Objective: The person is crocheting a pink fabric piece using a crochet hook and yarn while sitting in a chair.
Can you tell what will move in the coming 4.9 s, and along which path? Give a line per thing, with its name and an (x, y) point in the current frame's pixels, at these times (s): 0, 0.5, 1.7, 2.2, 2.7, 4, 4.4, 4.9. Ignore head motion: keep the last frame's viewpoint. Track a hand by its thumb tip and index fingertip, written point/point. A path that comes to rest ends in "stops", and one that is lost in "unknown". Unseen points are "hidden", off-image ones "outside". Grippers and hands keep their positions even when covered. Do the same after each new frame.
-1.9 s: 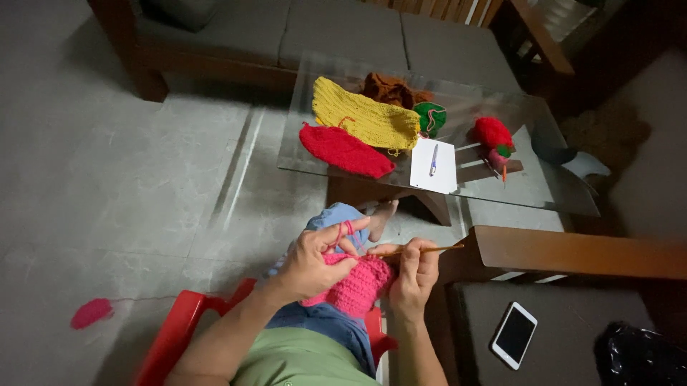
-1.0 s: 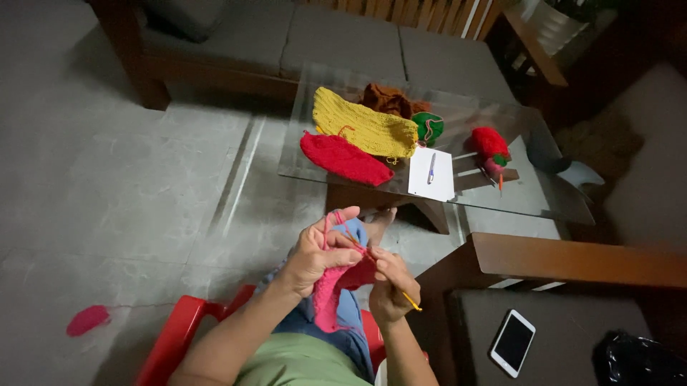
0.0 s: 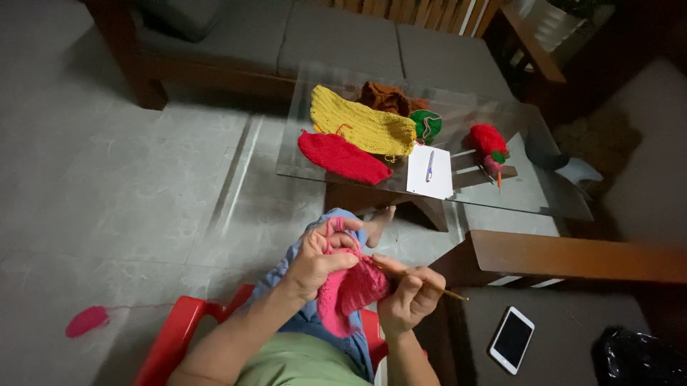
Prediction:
pink crocheted fabric piece: (349, 289) (352, 289) (361, 286) (353, 287) (351, 273) (353, 299) (354, 288) (349, 285)
gold crochet hook: (419, 280) (392, 260) (400, 267) (391, 273) (381, 273) (397, 258) (392, 272) (406, 272)
left hand: (356, 259)/(360, 230) (362, 262)/(367, 226) (375, 264)/(351, 199) (369, 263)/(340, 196) (365, 262)/(337, 199) (366, 272)/(359, 206) (363, 260)/(348, 214) (362, 261)/(363, 247)
right hand: (413, 284)/(411, 278) (389, 259)/(379, 256) (389, 264)/(388, 258) (381, 268)/(379, 262) (375, 266)/(374, 260) (408, 257)/(396, 256) (380, 258)/(376, 252) (395, 272)/(391, 262)

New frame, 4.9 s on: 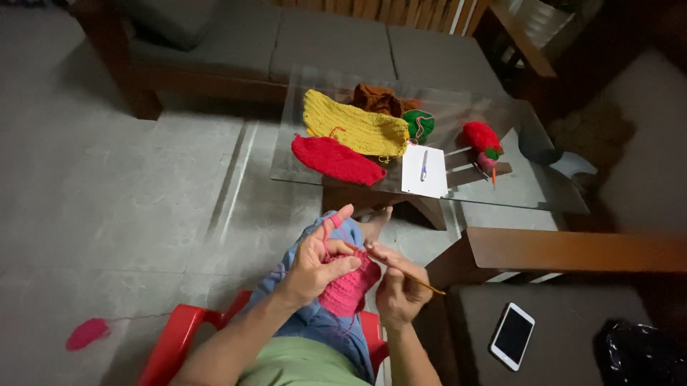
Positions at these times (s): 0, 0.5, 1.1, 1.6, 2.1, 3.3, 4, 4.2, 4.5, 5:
pink crocheted fabric piece: (347, 287) (327, 307) (351, 285) (344, 282) (349, 285) (344, 285) (346, 272) (331, 279) (331, 282) (347, 282)
gold crochet hook: (403, 271) (412, 270) (390, 254) (383, 273) (399, 259) (398, 259) (382, 290) (372, 290) (386, 285) (406, 275)
left hand: (359, 262)/(359, 248) (342, 268)/(363, 237) (360, 258)/(354, 214) (359, 256)/(357, 221) (362, 266)/(353, 209) (348, 270)/(359, 241) (343, 258)/(359, 239) (352, 257)/(347, 221) (352, 264)/(351, 236) (343, 259)/(346, 253)
right hand: (392, 272)/(387, 262) (416, 268)/(407, 265) (390, 251)/(384, 249) (373, 268)/(370, 262) (396, 258)/(390, 253) (405, 258)/(393, 257) (371, 282)/(373, 272) (360, 276)/(363, 268) (374, 281)/(369, 271) (404, 275)/(397, 271)

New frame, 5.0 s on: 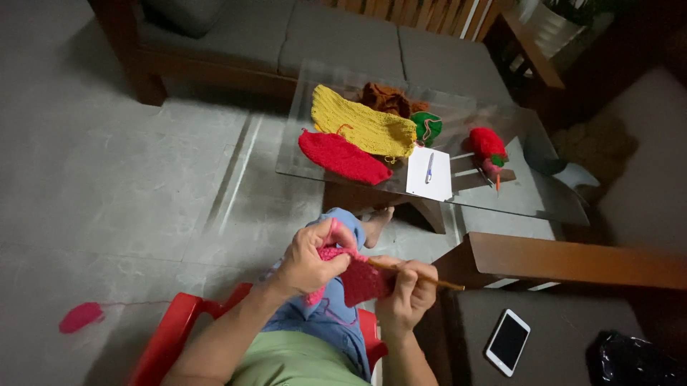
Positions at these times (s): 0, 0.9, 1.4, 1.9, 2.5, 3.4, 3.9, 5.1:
pink crocheted fabric piece: (352, 279) (331, 287) (349, 281) (348, 293) (355, 279) (343, 287) (339, 304) (346, 308)
gold crochet hook: (412, 274) (380, 273) (418, 278) (420, 270) (401, 269) (413, 285) (411, 284) (416, 281)
left hand: (349, 255)/(353, 250) (359, 264)/(345, 202) (361, 264)/(353, 201) (360, 267)/(373, 220) (357, 261)/(352, 201) (356, 264)/(359, 211) (347, 271)/(371, 232) (353, 272)/(365, 216)
right hand: (410, 275)/(403, 270) (372, 268)/(369, 264) (411, 277)/(405, 272) (423, 268)/(412, 268) (396, 266)/(392, 260) (404, 284)/(400, 273) (408, 282)/(402, 274) (412, 280)/(410, 275)

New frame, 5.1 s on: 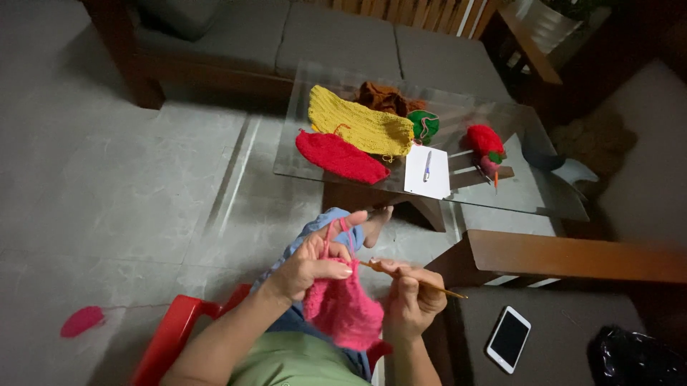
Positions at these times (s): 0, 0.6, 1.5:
pink crocheted fabric piece: (343, 308) (360, 311) (347, 313)
left hand: (349, 272)/(361, 216) (364, 269)/(358, 214) (350, 262)/(359, 211)
right hand: (408, 278)/(406, 274) (391, 278)/(389, 266) (409, 289)/(410, 280)

